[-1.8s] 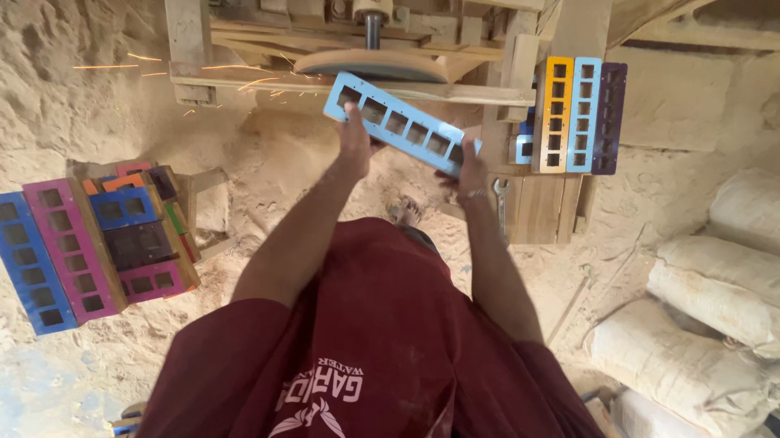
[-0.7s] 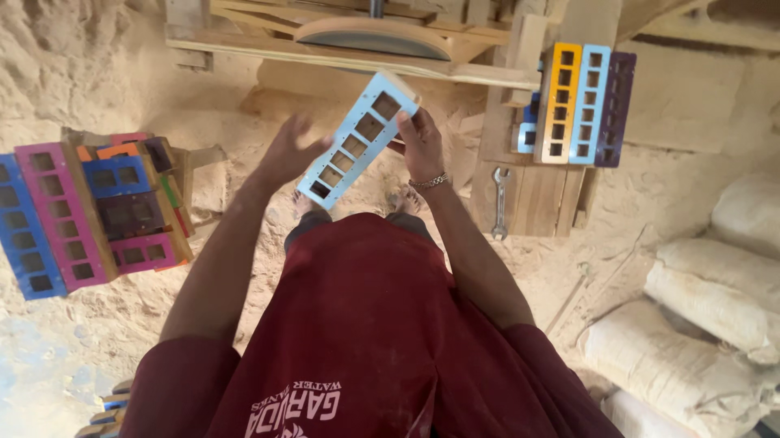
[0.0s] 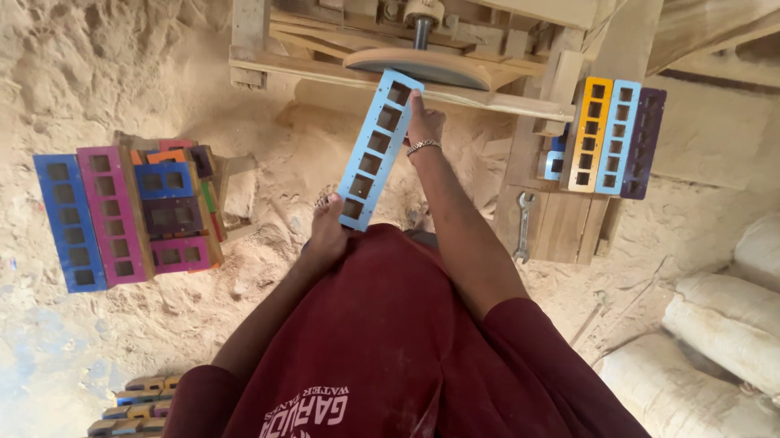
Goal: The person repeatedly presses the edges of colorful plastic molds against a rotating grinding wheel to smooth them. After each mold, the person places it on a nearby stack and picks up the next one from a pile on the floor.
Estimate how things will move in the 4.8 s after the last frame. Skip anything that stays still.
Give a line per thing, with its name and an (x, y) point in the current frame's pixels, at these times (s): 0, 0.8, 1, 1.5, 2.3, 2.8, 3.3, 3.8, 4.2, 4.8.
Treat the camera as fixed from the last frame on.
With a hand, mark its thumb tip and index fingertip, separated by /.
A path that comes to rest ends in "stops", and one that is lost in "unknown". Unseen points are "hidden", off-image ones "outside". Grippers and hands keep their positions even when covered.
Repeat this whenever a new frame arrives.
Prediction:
light blue six-slot mold: (378, 150) (390, 178) (433, 154) (454, 118) (424, 164) (380, 150) (373, 150) (358, 111) (421, 165) (596, 184)
left hand: (335, 193)/(355, 200) (331, 168)/(317, 142) (373, 135)/(366, 127) (404, 98)/(421, 100) (415, 143)/(411, 124) (328, 181)/(329, 182) (331, 186)/(342, 190) (302, 113)/(299, 126) (369, 198)/(363, 180) (391, 213)/(385, 199)
right hand: (414, 88)/(420, 109) (452, 184)/(442, 181) (489, 170)/(474, 170) (513, 119)/(499, 135) (441, 179)/(464, 154) (428, 108)/(411, 114) (409, 94)/(421, 111) (422, 101)/(412, 113) (499, 153)/(472, 141) (576, 187)/(580, 186)

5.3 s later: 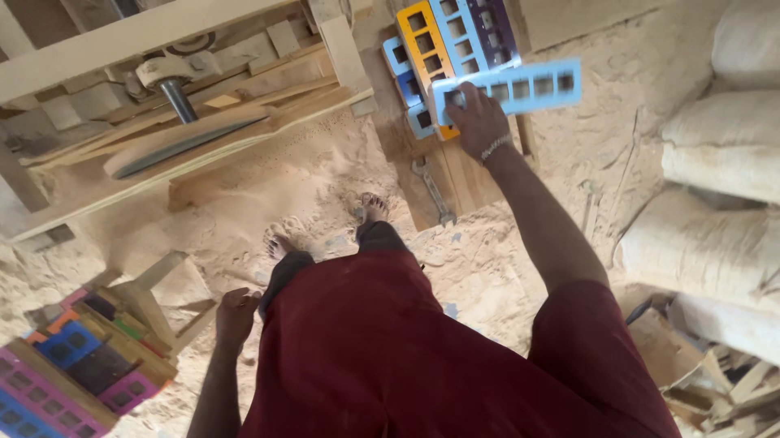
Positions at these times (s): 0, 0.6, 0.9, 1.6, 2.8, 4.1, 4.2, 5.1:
light blue six-slot mold: (507, 92) (434, 59) (407, 89) (423, 40) stops
magenta six-slot mold: (43, 399) (43, 399) (43, 399) (43, 399) (229, 211) (193, 164) (208, 159) (297, 110)
left hand: (257, 292)/(245, 285) (276, 377)/(262, 381) (260, 377)/(247, 378) (87, 351)/(54, 359) (169, 264)/(170, 260) (121, 201)/(121, 200) (140, 192)/(145, 192) (254, 131)/(261, 134)
right hand: (458, 119)/(451, 111) (416, 99)/(394, 81) (377, 128)/(372, 96) (350, 246)/(363, 229) (265, 235)/(268, 208) (220, 145)/(230, 170) (241, 139)/(246, 165) (372, 82)/(365, 108)

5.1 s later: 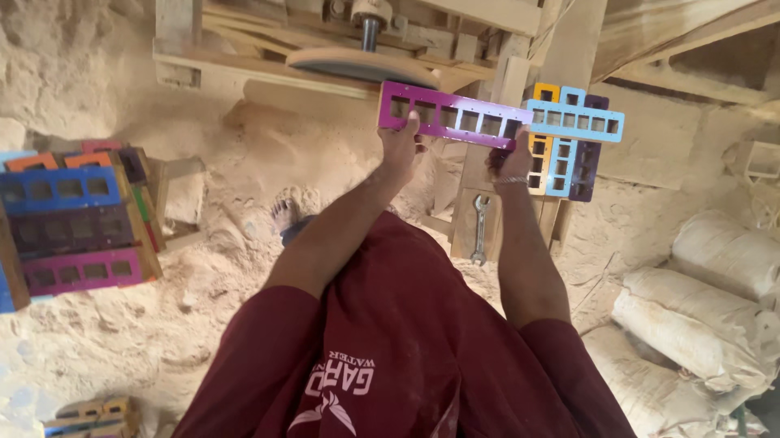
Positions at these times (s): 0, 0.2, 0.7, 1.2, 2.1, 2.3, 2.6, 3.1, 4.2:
magenta six-slot mold: (455, 118) (436, 152) (388, 165) (354, 159) (384, 160) (396, 157) (369, 191) (321, 111) (431, 123)
left hand: (414, 115)/(413, 121) (382, 158)/(388, 157) (357, 182)/(356, 152) (325, 140)/(334, 144) (363, 137)/(367, 146) (376, 138)/(382, 153) (321, 183)/(327, 172) (256, 118)/(260, 112) (396, 125)/(391, 124)
right hand: (528, 128)/(505, 144) (517, 161)/(504, 146) (395, 166)/(408, 131) (358, 125)/(338, 143) (396, 126)/(380, 146) (404, 128)/(391, 148) (358, 178)/(370, 165) (398, 125)/(378, 139) (508, 130)/(489, 148)

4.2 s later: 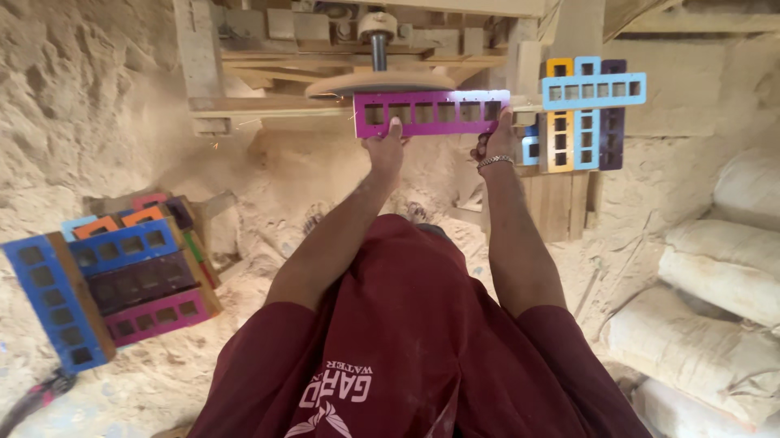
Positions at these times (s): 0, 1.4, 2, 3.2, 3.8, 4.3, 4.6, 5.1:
magenta six-slot mold: (431, 113) (353, 160) (380, 162) (404, 133) (386, 161) (389, 184) (373, 176) (328, 171)
left hand: (395, 120)/(390, 120) (336, 144)/(349, 153) (368, 143)/(375, 157) (360, 127)/(369, 124) (355, 119)/(366, 131) (378, 176)/(376, 151) (358, 177)/(341, 150) (296, 226)/(308, 229)
right hand: (510, 108)/(492, 130) (369, 121)/(351, 137) (398, 121)/(381, 144) (483, 128)/(462, 139) (447, 200)/(416, 207) (415, 189)/(434, 158) (399, 148)/(397, 145) (354, 105)/(347, 125)

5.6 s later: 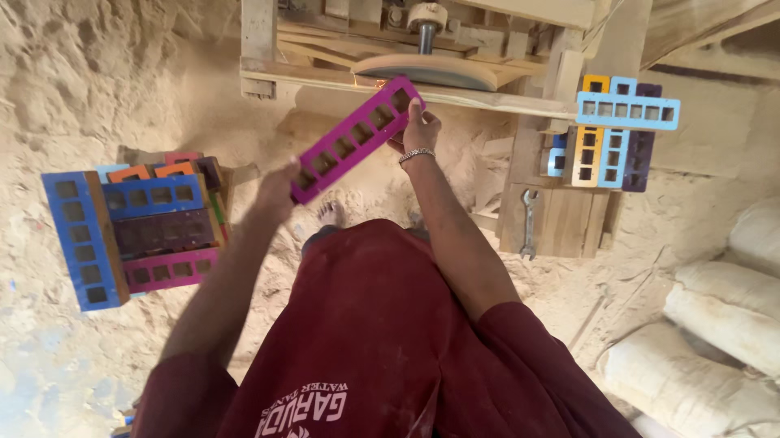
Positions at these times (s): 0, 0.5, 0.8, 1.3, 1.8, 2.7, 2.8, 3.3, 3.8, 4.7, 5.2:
magenta six-slot mold: (353, 140) (399, 196) (448, 159) (460, 147) (432, 173) (372, 154) (372, 153) (353, 119) (441, 177) (403, 107) (400, 85)
left hand: (294, 160)/(308, 173) (334, 188)/(319, 164) (396, 145)/(391, 141) (404, 120)/(409, 119) (412, 131)/(407, 123) (327, 201)/(330, 207) (332, 201)/(332, 206) (283, 127)/(293, 141) (364, 212)/(363, 207) (333, 103)/(336, 105) (335, 82)/(336, 87)
right hand: (414, 102)/(416, 114) (447, 198)/(441, 191) (490, 173)/(482, 175) (497, 161)/(490, 168) (443, 204)/(435, 209) (405, 95)/(397, 120) (404, 91)/(404, 118) (415, 100)/(394, 115) (495, 163)/(468, 149) (467, 107)/(449, 107) (462, 96)/(447, 98)

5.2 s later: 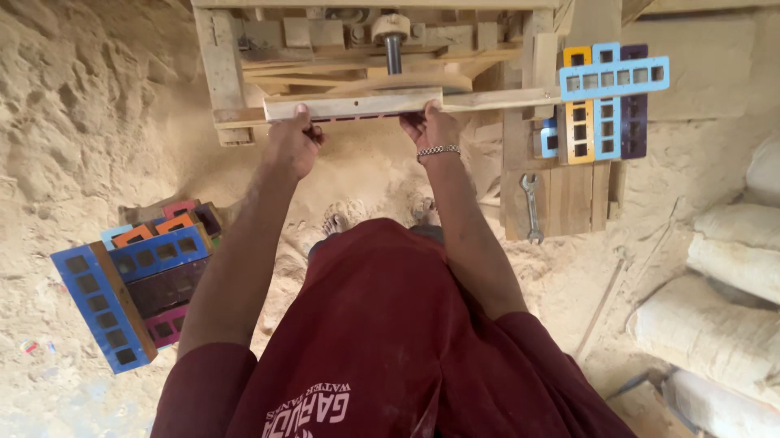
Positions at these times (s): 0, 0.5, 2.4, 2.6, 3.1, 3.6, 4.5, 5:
magenta six-slot mold: (353, 106) (400, 98) (717, 95) (669, 90) (546, 142) stops
dark blue six-slot mold: (100, 309) (100, 309) (100, 309) (100, 309) (100, 309) (100, 309) (277, 172) (430, 150)
left hand: (303, 105)/(306, 110) (350, 108)/(349, 108) (386, 245)/(377, 244) (351, 259)/(345, 261) (284, 306)/(263, 314) (198, 271)/(162, 279) (293, 170)/(294, 173) (374, 173)/(380, 170)
right hand: (432, 97)/(418, 100) (474, 100)/(465, 101) (582, 140)/(593, 128) (555, 126)/(562, 120) (477, 182)/(485, 186) (459, 221)/(461, 226) (404, 197)/(407, 161) (480, 174)/(480, 159)

